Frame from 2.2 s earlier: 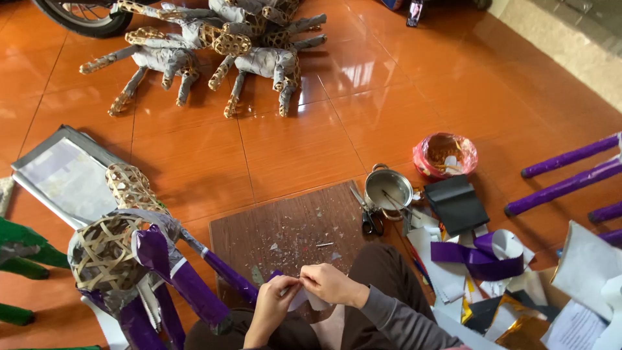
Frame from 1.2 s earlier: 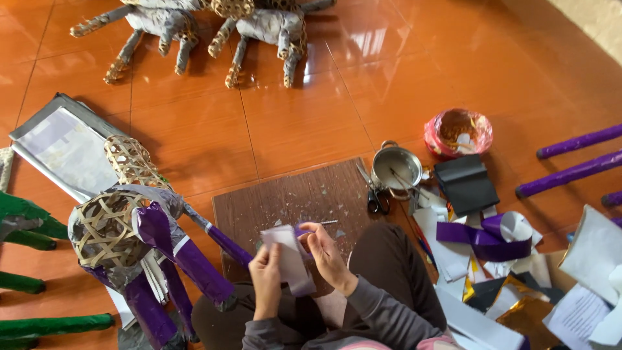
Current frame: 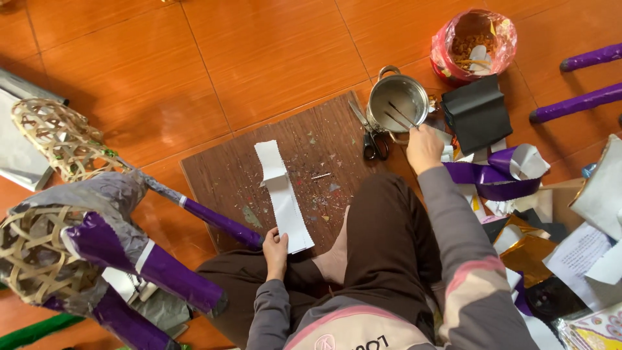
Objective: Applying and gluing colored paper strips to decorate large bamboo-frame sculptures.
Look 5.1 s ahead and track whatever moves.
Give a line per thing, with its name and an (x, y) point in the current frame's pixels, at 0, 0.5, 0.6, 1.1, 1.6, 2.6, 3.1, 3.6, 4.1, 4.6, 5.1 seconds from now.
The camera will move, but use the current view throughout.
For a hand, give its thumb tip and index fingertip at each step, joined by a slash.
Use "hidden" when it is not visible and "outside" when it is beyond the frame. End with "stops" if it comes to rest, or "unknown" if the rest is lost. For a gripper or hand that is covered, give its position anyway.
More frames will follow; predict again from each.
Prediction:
purple paper strip with white back: (284, 197) (285, 196) (283, 196) (284, 190) (282, 192) (283, 198) (281, 190) (282, 187) (280, 186) (277, 175) (273, 174)
thin wooden glue brush: (405, 118) (379, 139) (358, 142) (280, 162) (293, 177) (301, 133) (399, 110) (335, 161) (305, 196) (319, 228) (353, 175)
left hand: (285, 231)/(281, 225) (286, 228)/(281, 229) (289, 228)/(284, 225) (297, 235)/(299, 228) (299, 236)/(300, 230) (297, 238)/(299, 233) (292, 228)/(293, 221) (295, 226)/(295, 217) (291, 217)/(296, 212) (281, 189)/(290, 184) (272, 187)/(280, 181)
right hand: (413, 137)/(411, 132) (384, 160)/(379, 149) (372, 170)/(364, 160) (304, 172)/(299, 166) (314, 186)/(309, 183) (320, 151)/(318, 145) (404, 125)/(404, 127) (360, 182)/(354, 177) (322, 210)/(314, 205) (342, 248)/(339, 240) (376, 205)/(368, 197)

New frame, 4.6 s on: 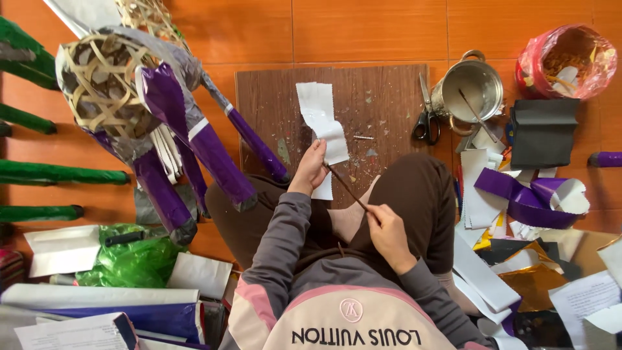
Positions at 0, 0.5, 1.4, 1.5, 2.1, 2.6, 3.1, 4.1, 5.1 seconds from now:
purple paper strip with white back: (325, 124) (320, 121) (230, 183) (218, 210) (217, 149) (188, 126) (181, 124) (197, 116) (157, 123)
thin wooden glue brush: (348, 190) (398, 151) (467, 121) stops
left hand: (323, 140)/(334, 138) (317, 134)/(326, 131) (130, 217)/(130, 189) (107, 256)/(103, 235) (170, 199)/(171, 190) (118, 187)/(119, 180) (107, 176)/(112, 174) (153, 148)/(152, 146) (96, 152)/(84, 135)
right hand: (369, 214)/(368, 206) (417, 186)/(411, 176) (301, 232)/(300, 227) (295, 246)/(293, 242) (184, 174)/(177, 173) (157, 112)/(156, 115) (156, 116)/(155, 121) (168, 119)/(172, 125) (155, 153)/(135, 138)

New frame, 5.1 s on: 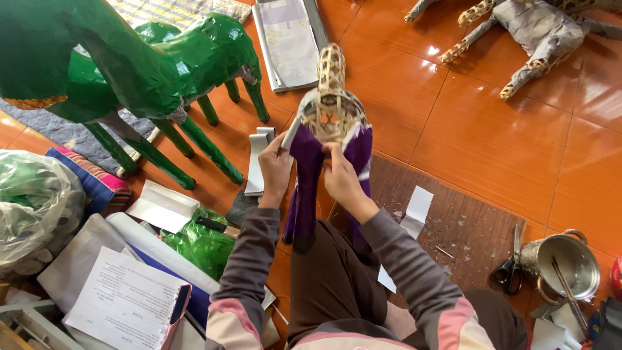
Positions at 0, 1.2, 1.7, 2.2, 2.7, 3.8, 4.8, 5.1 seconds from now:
purple paper strip with white back: (306, 148) (297, 157) (299, 159) (303, 155) (307, 146) (305, 130) stops
purple paper strip with white back: (410, 226) (410, 226) (410, 226) (410, 226) (410, 226) (397, 225) (387, 225) (387, 228)
thin wooden glue brush: (568, 290) (568, 290) (568, 290) (568, 290) (568, 290) (568, 290) (528, 263) (505, 243)
left hand: (288, 145)/(290, 131) (287, 144)/(285, 139) (293, 140)/(296, 140) (292, 142)/(298, 139) (270, 150)/(257, 138) (369, 261)/(371, 262) (378, 258)/(381, 256) (373, 261)/(381, 256)
right hand: (326, 165)/(325, 149) (319, 162)/(320, 152) (318, 164)/(324, 155) (322, 159)/(327, 153) (328, 162)/(322, 154) (386, 259)/(387, 261) (534, 288)/(536, 278) (505, 269)/(499, 263)

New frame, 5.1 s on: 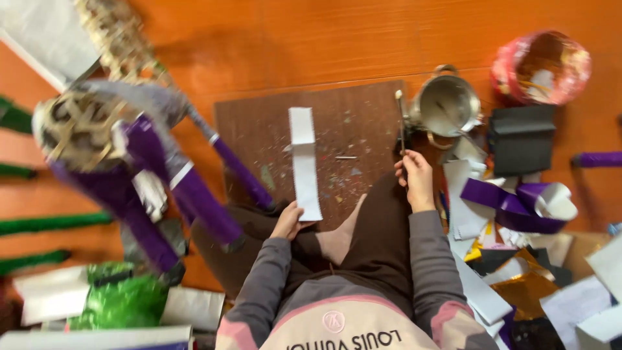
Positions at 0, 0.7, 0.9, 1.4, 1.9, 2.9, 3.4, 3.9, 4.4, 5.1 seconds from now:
purple paper strip with white back: (305, 163) (311, 166) (311, 167) (311, 167) (297, 164) (306, 163) (307, 161) (310, 161) (308, 158) (295, 141)
thin wooden glue brush: (401, 124) (328, 156) (318, 133) (324, 140) (441, 119) (321, 140) (311, 129) (323, 140) (327, 176) (333, 207)
left hand: (303, 211)/(309, 200) (309, 215)/(313, 206) (309, 218)/(314, 208) (308, 218)/(314, 206) (302, 212)/(307, 200) (308, 204)/(312, 200) (309, 206)/(312, 198) (310, 207)/(313, 202) (309, 204)/(314, 197) (309, 177)/(313, 173)
right hand: (407, 156)/(401, 152) (345, 168)/(343, 160) (339, 151)/(333, 144) (341, 158)/(339, 153) (440, 136)/(441, 133) (334, 161)/(330, 151) (323, 151)/(316, 143) (339, 166)/(335, 151) (350, 187)/(342, 176) (359, 233)/(353, 224)

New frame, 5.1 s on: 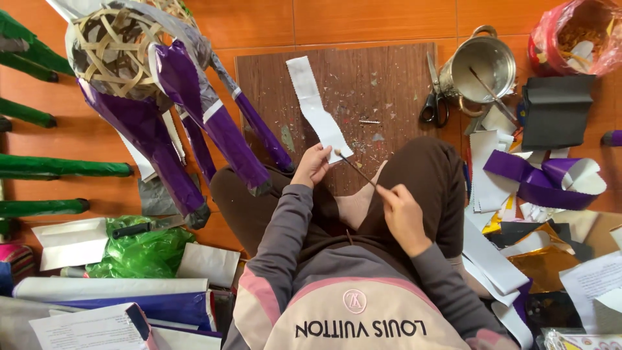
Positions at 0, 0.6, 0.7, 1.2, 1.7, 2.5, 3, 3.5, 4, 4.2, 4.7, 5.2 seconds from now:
bamboo horse frame with purple legs: (138, 66) (138, 66) (138, 66) (138, 66) (138, 66) (170, 83) (188, 74) stops
purple paper strip with white back: (316, 110) (317, 109) (316, 114) (336, 118) (345, 143) (300, 132) (253, 131) (253, 125) (209, 140) (203, 144) (209, 144) (210, 144)
thin wooden glue brush: (358, 171) (392, 149) (440, 117) (487, 112) stops
left hand: (330, 145)/(335, 142) (321, 132)/(330, 126) (320, 134)/(330, 126) (335, 128)/(333, 122) (261, 145)/(277, 135) (269, 176)/(254, 151) (230, 150)/(257, 139) (227, 137)/(243, 128) (238, 136)/(250, 131) (225, 139)/(235, 125) (212, 143)/(226, 125) (198, 147)/(210, 125)
right hand: (384, 199)/(378, 189) (409, 180)/(405, 169) (445, 148)/(443, 140) (356, 140)/(354, 132) (391, 128)/(384, 117) (327, 114)/(311, 90) (278, 127)/(261, 110) (271, 123)/(256, 117) (215, 134)/(222, 131) (209, 142)/(219, 134) (227, 152)/(205, 137) (223, 150)/(213, 124)

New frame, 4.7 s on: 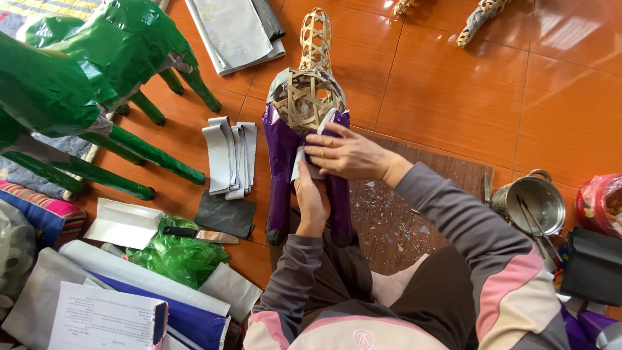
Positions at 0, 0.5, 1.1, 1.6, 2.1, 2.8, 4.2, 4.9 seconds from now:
bamboo horse frame with purple legs: (306, 111) (306, 111) (291, 108) (294, 109) (301, 109) (297, 110) (283, 118) (289, 122)
purple paper strip with white back: (307, 163) (305, 164) (301, 150) (324, 131) (322, 134) (317, 135) (316, 147) (316, 147)
left hand: (300, 165)/(315, 156) (290, 164)/(303, 151) (316, 153)/(311, 138) (332, 161)/(334, 127) (338, 161)/(340, 133) (337, 163)/(339, 135) (284, 220)/(269, 194) (250, 224)/(255, 204)
right hand: (321, 174)/(310, 157) (314, 172)/(314, 150) (343, 151)/(335, 138) (340, 132)/(336, 132) (332, 123)/(333, 122) (330, 113)/(325, 122) (325, 230)/(329, 190) (338, 240)/(342, 204)

